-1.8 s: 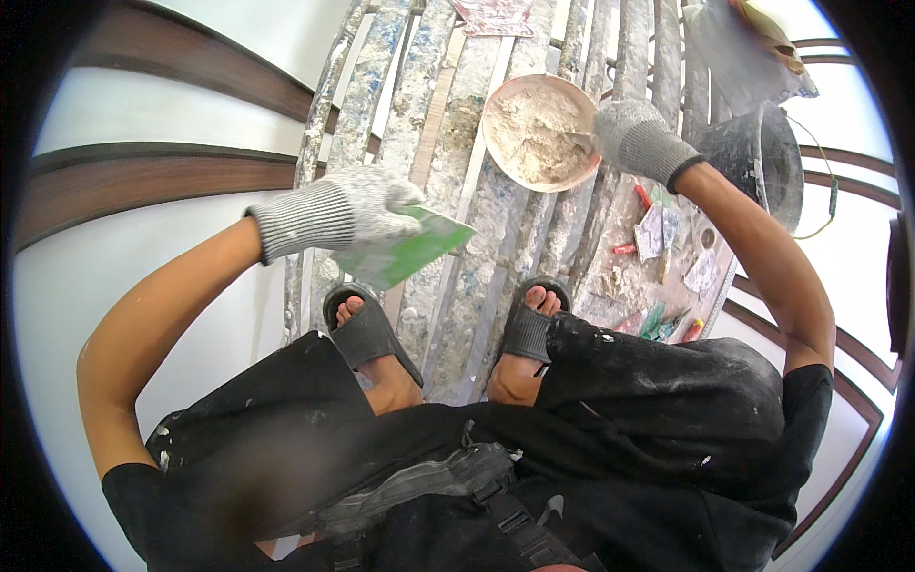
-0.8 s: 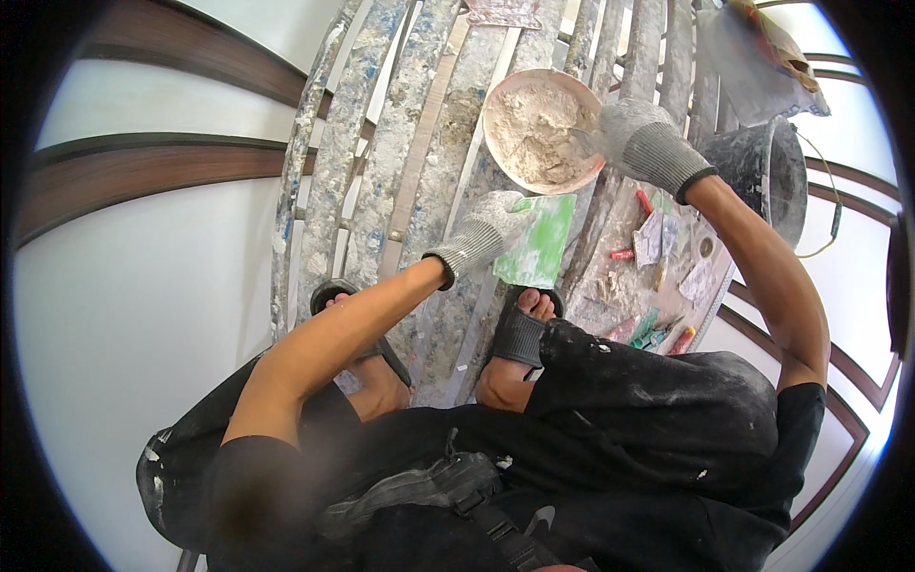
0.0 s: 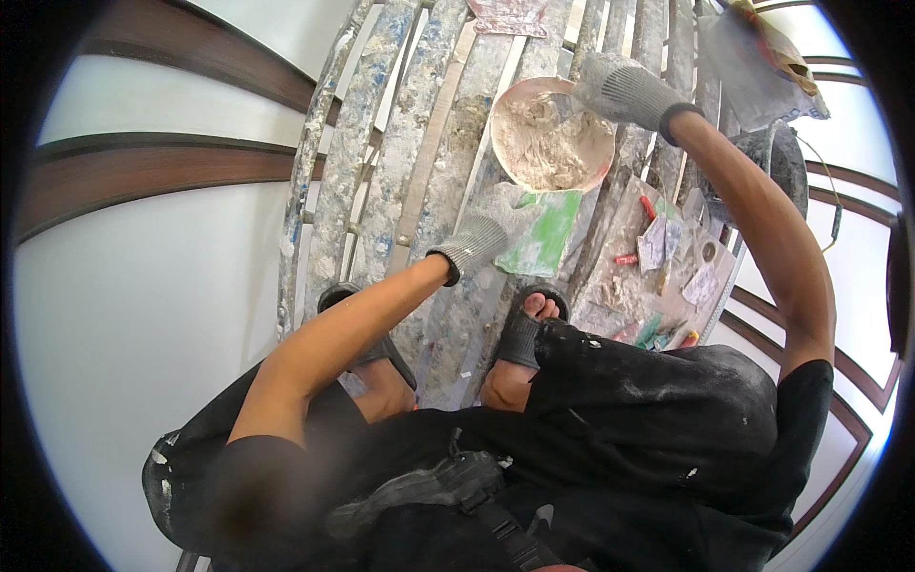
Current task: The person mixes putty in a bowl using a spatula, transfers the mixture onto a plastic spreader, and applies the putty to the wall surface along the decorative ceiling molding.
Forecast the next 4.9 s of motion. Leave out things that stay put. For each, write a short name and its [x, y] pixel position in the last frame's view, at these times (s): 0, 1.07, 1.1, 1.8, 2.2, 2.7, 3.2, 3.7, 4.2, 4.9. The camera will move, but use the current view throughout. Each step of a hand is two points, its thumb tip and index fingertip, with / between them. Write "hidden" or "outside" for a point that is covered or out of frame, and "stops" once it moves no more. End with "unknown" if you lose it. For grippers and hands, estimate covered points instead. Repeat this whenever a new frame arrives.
green plastic spreader: [540, 233] [542, 226] [541, 226] [540, 226] [539, 226] [535, 226] [538, 230] [541, 234] [528, 237] [518, 156]
metal putty spatula: [566, 104] hidden hidden hidden hidden [559, 143] [531, 148] [539, 144] [546, 144] [630, 127]
left hand: [538, 209]/[531, 201] [539, 207]/[531, 196] [538, 207]/[530, 196] [538, 206]/[526, 195] [530, 205]/[520, 192] [530, 207]/[519, 198] [532, 212]/[520, 200] [537, 214]/[527, 201] [520, 214]/[514, 210] [483, 109]/[509, 112]
right hand: [576, 89]/[596, 83] [558, 88]/[565, 86] [552, 89]/[558, 84] [573, 102]/[567, 98] [554, 152]/[532, 132] [589, 144]/[602, 147] [546, 135]/[558, 133] [556, 129]/[577, 140] [573, 130]/[575, 144] [661, 158]/[641, 134]

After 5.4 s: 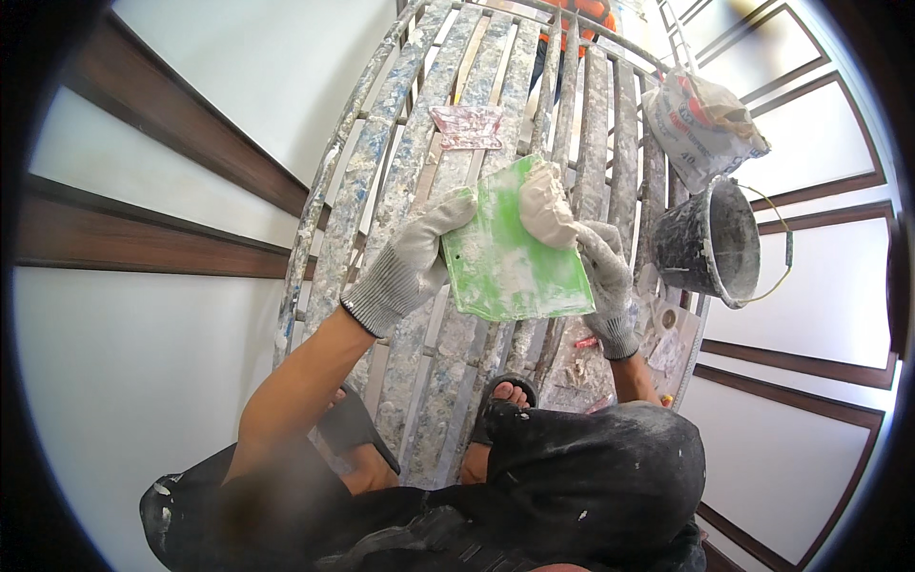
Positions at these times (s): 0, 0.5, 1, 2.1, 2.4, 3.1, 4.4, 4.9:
green plastic spreader: [515, 246] [507, 257] [507, 262] [536, 274] [523, 267] [494, 168] hidden hidden
metal putty spatula: [567, 236] [569, 248] [570, 247] [583, 229] [572, 237] [525, 264] hidden hidden
left hand: [467, 197]/[494, 196] [465, 210]/[493, 206] [468, 213]/[497, 206] [498, 220]/[525, 208] [482, 209]/[512, 199] [420, 137]/[453, 127] unknown
right hand: [571, 253]/[570, 226] [578, 261]/[573, 239] [584, 266]/[579, 244] [583, 265]/[562, 255] [577, 264]/[559, 280] [552, 279]/[558, 265] unknown

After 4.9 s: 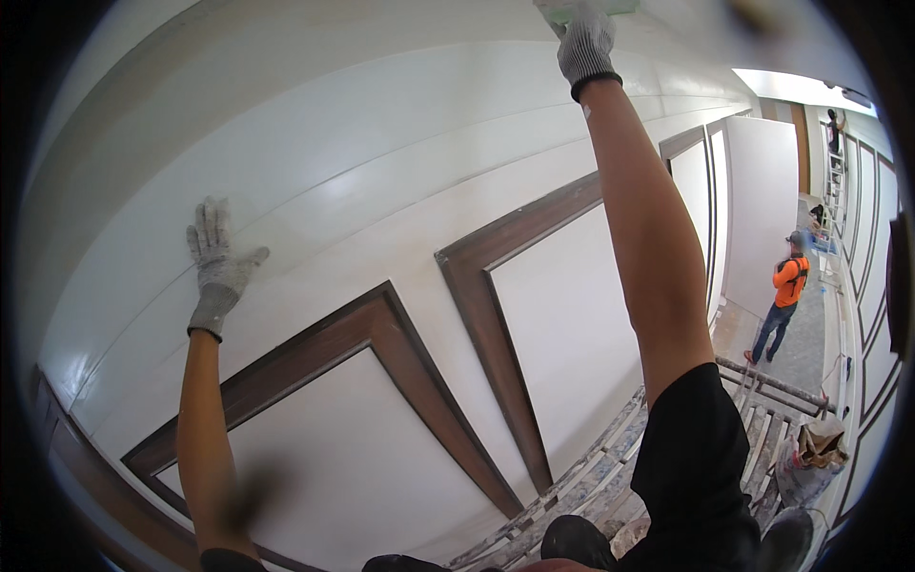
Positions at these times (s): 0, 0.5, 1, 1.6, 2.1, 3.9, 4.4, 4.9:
green plastic spreader: [583, 9] [528, 7] [449, 16] [554, 5] outside [318, 46] [433, 5] outside
left hand: [256, 246]/[222, 196] [267, 250]/[233, 192] [258, 262]/[224, 206] [271, 252]/[235, 195] [282, 239]/[246, 182] [247, 293]/[219, 246] [239, 303]/[212, 255] [246, 301]/[217, 254]
right hand: outside outside [428, 16]/[432, 14] [538, 5]/[539, 1] [311, 5]/outside [313, 16]/[321, 7] outside outside

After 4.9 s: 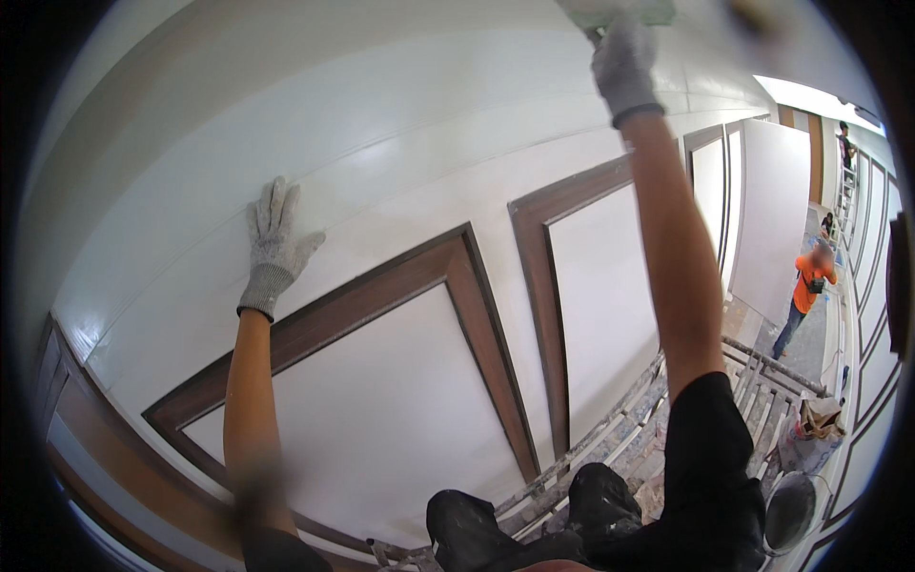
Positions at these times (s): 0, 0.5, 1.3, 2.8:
green plastic spreader: [618, 11] [596, 60] hidden outside
right hand: [609, 11]/[604, 5] [631, 40]/[609, 46] outside [550, 13]/outside

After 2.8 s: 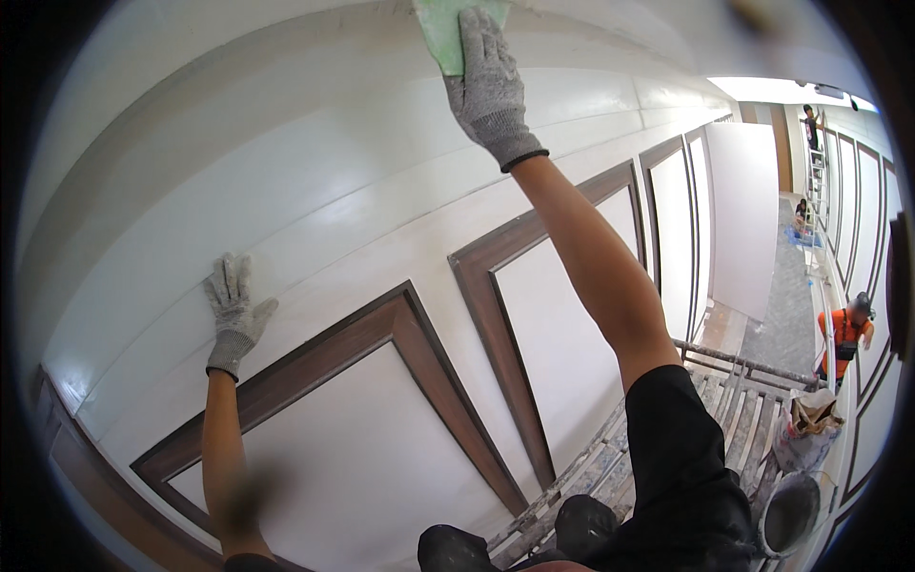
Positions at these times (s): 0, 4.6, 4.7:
green plastic spreader: [457, 26] [614, 316] [619, 303]
right hand: [453, 64]/[475, 23] [620, 329]/[626, 313] [620, 313]/[627, 297]

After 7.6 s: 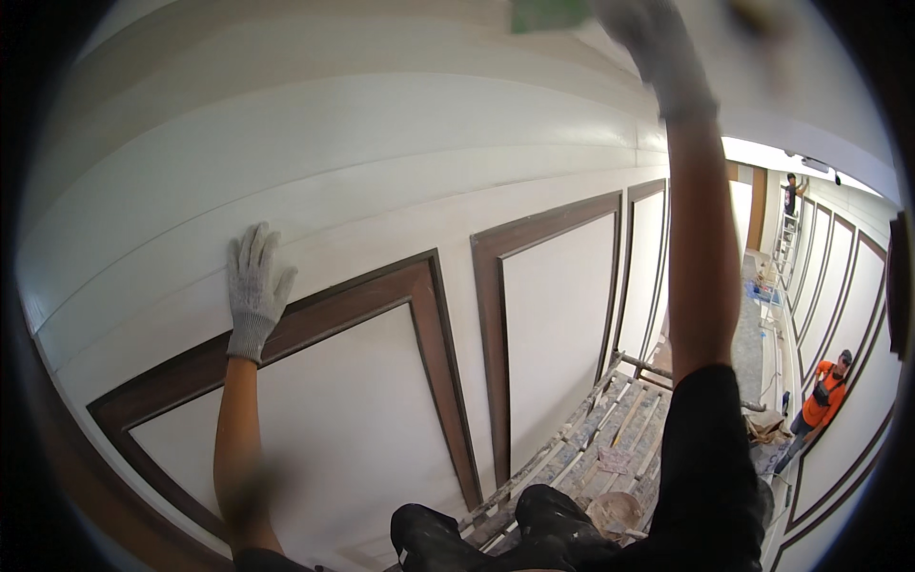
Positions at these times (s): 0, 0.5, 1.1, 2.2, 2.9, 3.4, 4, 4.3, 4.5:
green plastic spreader: [549, 13] [553, 52] [413, 45] [513, 25] [510, 16] [427, 28] [586, 19] hidden hidden
left hand: [284, 268]/[269, 231] [268, 480]/[249, 456] [308, 540]/[297, 525] [339, 523]/[336, 509] [350, 537]/[349, 526] [377, 500]/[378, 490] [370, 515]/[374, 508] [387, 474]/[389, 465] [402, 429]/[404, 417]
right hand: [576, 3]/outside [558, 43]/[551, 41] [398, 45]/[413, 39] [469, 34]/[482, 33] [475, 28]/[477, 21] [472, 31]/outside outside outside outside

